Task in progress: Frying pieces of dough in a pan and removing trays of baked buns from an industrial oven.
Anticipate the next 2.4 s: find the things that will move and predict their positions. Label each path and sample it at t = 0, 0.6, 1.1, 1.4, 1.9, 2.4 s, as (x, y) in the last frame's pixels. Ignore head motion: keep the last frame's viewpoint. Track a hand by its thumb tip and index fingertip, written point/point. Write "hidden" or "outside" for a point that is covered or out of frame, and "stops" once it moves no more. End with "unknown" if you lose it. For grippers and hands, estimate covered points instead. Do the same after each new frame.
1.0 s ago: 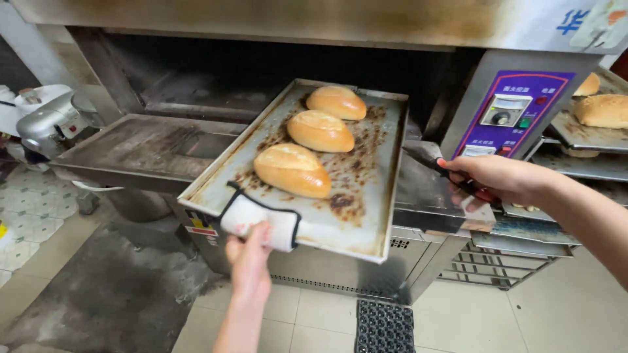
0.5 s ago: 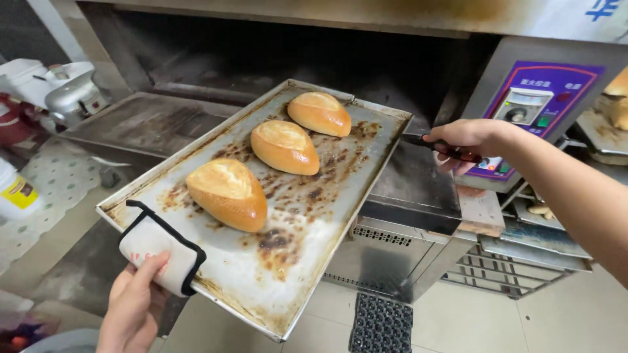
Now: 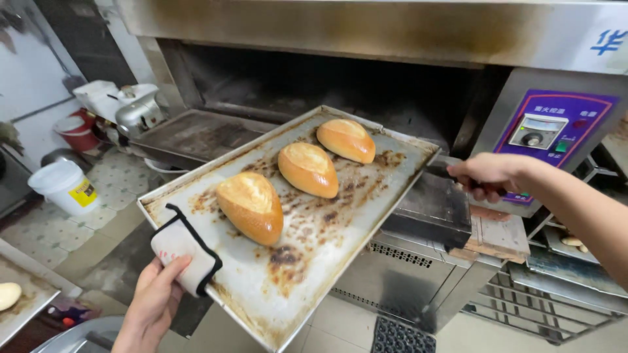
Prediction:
metal baking tray with three buns: (292, 206) (378, 251) outside outside outside outside
white pot holder with black trim: (185, 253) (242, 261) (382, 323) outside outside outside
red and black handled scissors: (461, 178) outside outside outside outside outside
left hand: (183, 261)/(188, 250) (238, 269)/(246, 256) (380, 334)/(383, 317) outside outside outside
right hand: (450, 171)/(469, 188) outside outside outside outside outside

